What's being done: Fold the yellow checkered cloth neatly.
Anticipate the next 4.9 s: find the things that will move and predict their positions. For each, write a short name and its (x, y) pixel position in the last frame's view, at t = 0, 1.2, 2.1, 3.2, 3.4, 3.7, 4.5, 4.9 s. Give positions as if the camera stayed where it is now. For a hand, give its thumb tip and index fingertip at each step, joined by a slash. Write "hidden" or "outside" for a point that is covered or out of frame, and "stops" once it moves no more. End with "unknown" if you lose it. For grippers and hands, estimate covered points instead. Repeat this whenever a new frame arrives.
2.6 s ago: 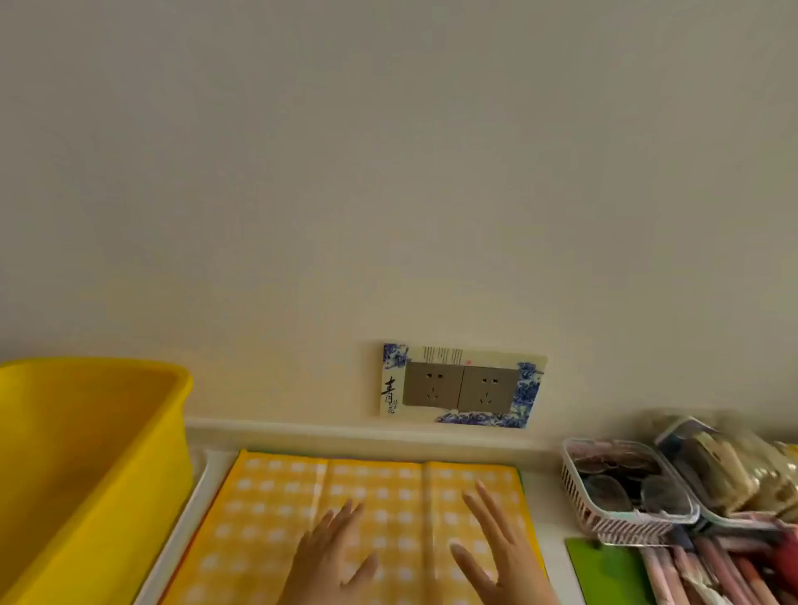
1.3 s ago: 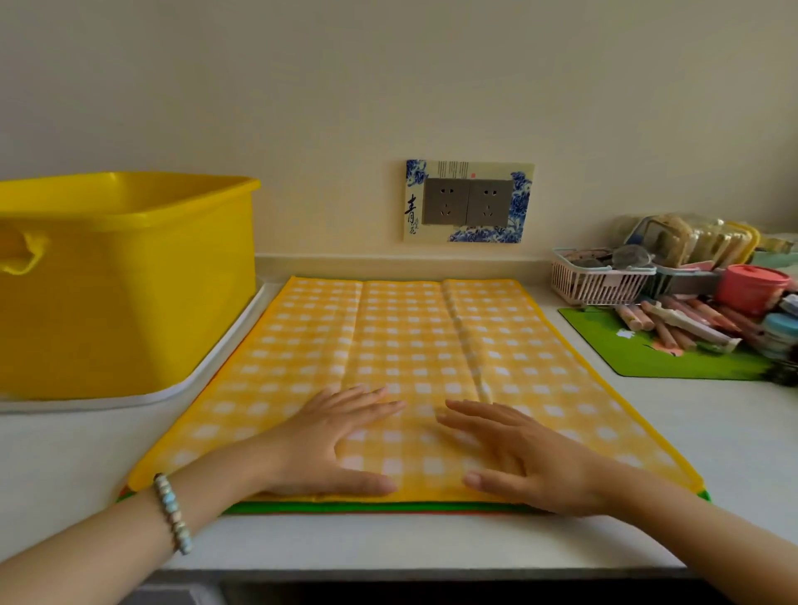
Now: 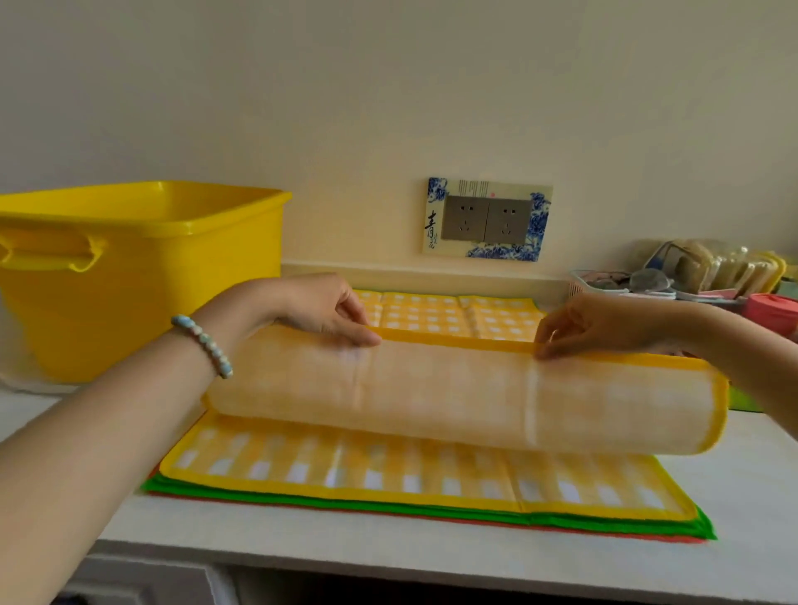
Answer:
yellow checkered cloth: (449, 380) (429, 370) (424, 370) (424, 370) (424, 370) (424, 370) (422, 363) (437, 386)
left hand: (383, 343)/(367, 345) (415, 400)/(407, 363) (421, 409)/(408, 360) (346, 407)/(356, 371) (337, 405)/(348, 371) (371, 422)/(386, 396) (360, 382)/(363, 394) (364, 349)/(355, 362)
right hand: (533, 355)/(537, 363) (442, 357)/(435, 345) (537, 395)/(534, 365) (432, 408)/(423, 371) (432, 407)/(423, 371) (433, 410)/(418, 381) (479, 401)/(456, 392) (513, 380)/(519, 399)

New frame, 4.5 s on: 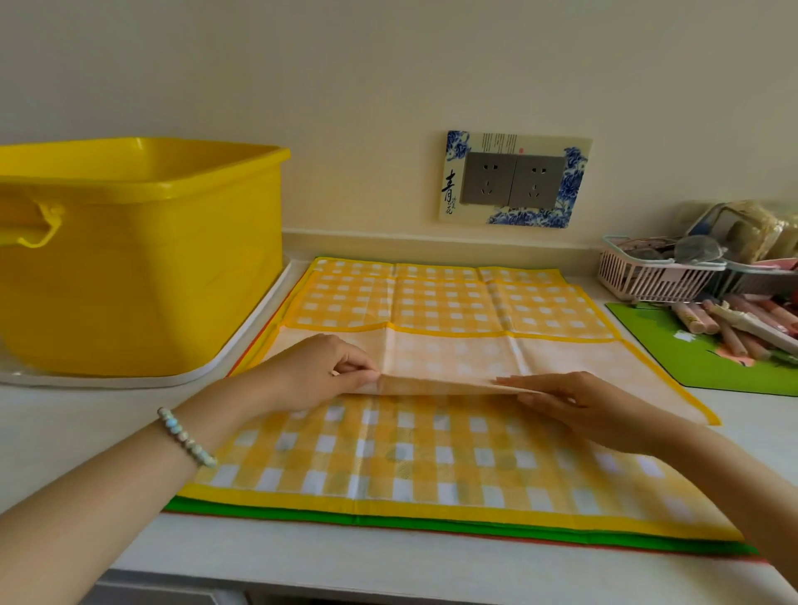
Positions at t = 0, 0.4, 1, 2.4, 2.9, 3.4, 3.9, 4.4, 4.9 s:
yellow checkered cloth: (446, 349) (470, 381) (468, 368) (451, 358) (451, 358) (451, 358) (451, 358) (452, 364) (444, 371)
left hand: (379, 374)/(384, 389) (388, 344)/(375, 356) (449, 386)/(450, 350) (442, 394)/(427, 340) (444, 390)/(430, 339) (437, 385)/(429, 341) (351, 376)/(355, 345) (450, 319)/(425, 320) (431, 316)/(429, 330)
right hand: (520, 398)/(489, 384) (569, 378)/(572, 398) (517, 341)/(515, 341) (522, 367)/(524, 338) (558, 359)/(557, 330) (453, 385)/(460, 345) (457, 387)/(458, 343) (457, 381)/(463, 344) (483, 350)/(479, 340)

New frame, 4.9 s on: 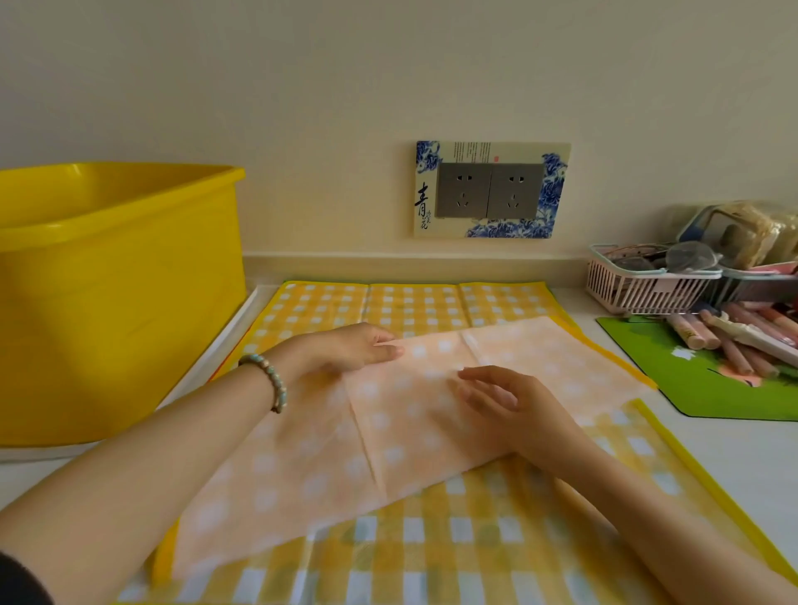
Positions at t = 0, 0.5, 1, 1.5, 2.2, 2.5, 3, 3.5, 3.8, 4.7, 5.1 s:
yellow checkered cloth: (418, 412) (418, 393) (414, 401) (414, 401) (425, 352) (417, 354) (411, 357) (411, 357) (411, 357) (408, 383) (421, 432)
left hand: (402, 347)/(402, 361) (366, 358)/(373, 358) (350, 490)/(372, 417) (318, 600)/(364, 430) (338, 412)/(348, 390) (366, 399)/(342, 352) (403, 451)/(422, 408) (399, 462)/(417, 412) (358, 461)/(379, 413) (361, 456)/(388, 396) (331, 452)/(408, 425)
right hand: (458, 389)/(454, 376) (425, 442)/(411, 399) (484, 417)/(451, 383) (519, 473)/(466, 439) (487, 372)/(491, 396) (474, 373)/(486, 389) (447, 401)/(437, 360) (455, 465)/(424, 413) (522, 469)/(480, 423) (485, 442)/(446, 423) (521, 525)/(460, 454)

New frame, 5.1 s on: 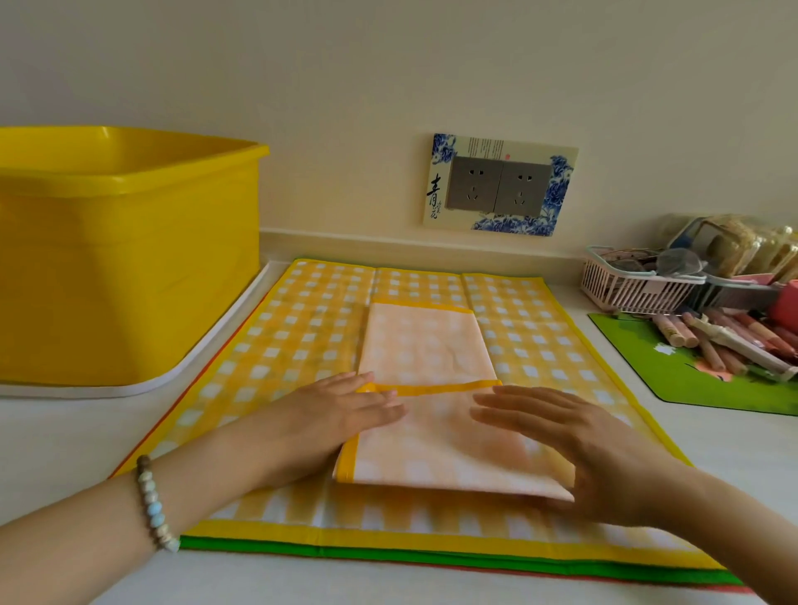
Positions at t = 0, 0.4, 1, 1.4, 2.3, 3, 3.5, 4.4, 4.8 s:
yellow checkered cloth: (431, 393) (430, 401) (435, 330) (430, 351) stops
left hand: (345, 410)/(417, 390) (362, 431)/(414, 402) (375, 366)/(363, 368) (377, 356)/(373, 322) (404, 355)/(395, 329) (409, 330)/(405, 306) (408, 331)/(402, 306) (386, 339)/(365, 313) (384, 346)/(362, 312)
right hand: (515, 476)/(466, 412) (489, 460)/(451, 411) (487, 364)/(489, 370) (475, 365)/(492, 357) (411, 348)/(419, 324) (435, 347)/(455, 321) (420, 332)/(429, 305) (472, 328)/(481, 345) (455, 337)/(467, 341)

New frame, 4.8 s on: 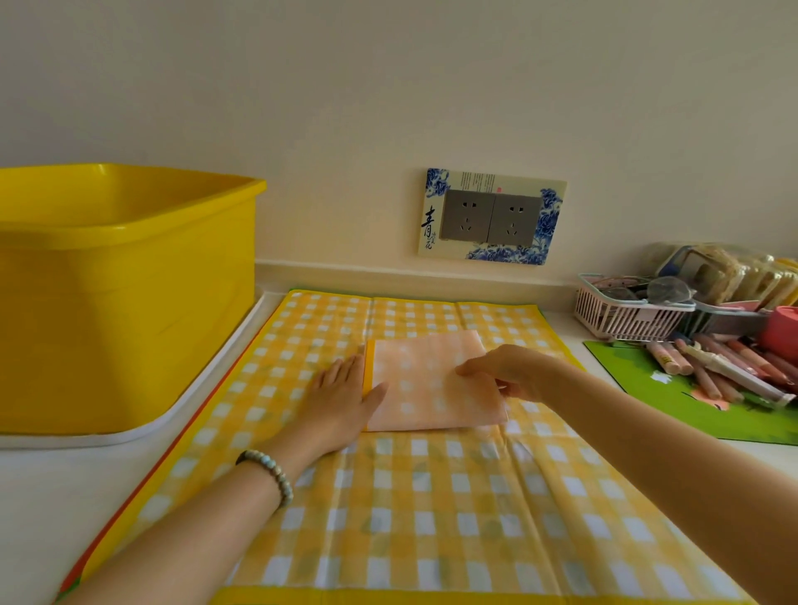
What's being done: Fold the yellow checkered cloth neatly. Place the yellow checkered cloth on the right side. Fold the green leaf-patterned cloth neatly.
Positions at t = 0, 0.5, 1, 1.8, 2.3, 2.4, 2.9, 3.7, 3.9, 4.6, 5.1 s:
yellow checkered cloth: (430, 382) (525, 361) (781, 432) (728, 459) (720, 452) (726, 452) (730, 439) stops
yellow checkered cloth: (418, 443) (418, 443) (418, 443) (418, 443) (418, 443) (418, 443) (418, 443) (418, 443) (432, 421) (438, 379) (419, 370)
left hand: (383, 382)/(359, 345) (459, 349)/(466, 361) (712, 419)/(719, 429) (712, 450)/(695, 456) (714, 439)/(676, 441) (713, 431)/(669, 427) (582, 487)/(529, 413) outside/(451, 512) (410, 579)/(420, 550) (379, 337)/(365, 331) (424, 381)/(412, 357)
right hand: (455, 371)/(466, 374) (551, 344)/(547, 346) outside outside outside outside (629, 412)/(619, 386) outside/(497, 549) (555, 589)/(517, 553) (513, 352)/(514, 348) (476, 351)/(476, 351)

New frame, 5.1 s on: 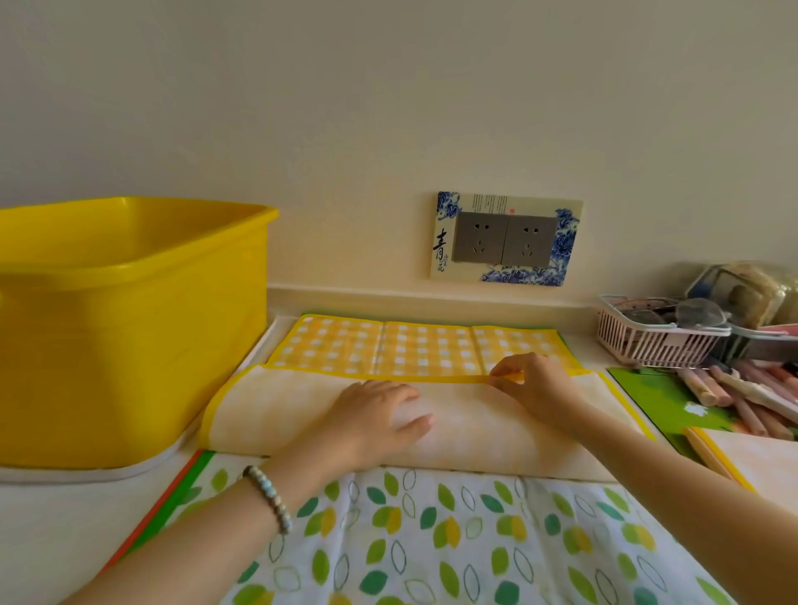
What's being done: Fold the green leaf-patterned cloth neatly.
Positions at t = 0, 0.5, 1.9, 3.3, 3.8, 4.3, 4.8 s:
yellow checkered cloth: (430, 399) (424, 399) (430, 396) (425, 402) (431, 402) (460, 465) (465, 437)
left hand: (433, 414)/(422, 387) (423, 434)/(411, 393) (420, 432)/(413, 393) (367, 451)/(372, 442) (365, 418)/(355, 445) (367, 434)/(352, 443) (436, 442)/(441, 410)
right hand: (490, 379)/(490, 379) (436, 389)/(432, 381) (436, 455)/(433, 410) (442, 456)/(434, 416) (508, 453)/(487, 438) (551, 452)/(547, 467) (511, 408)/(511, 405)

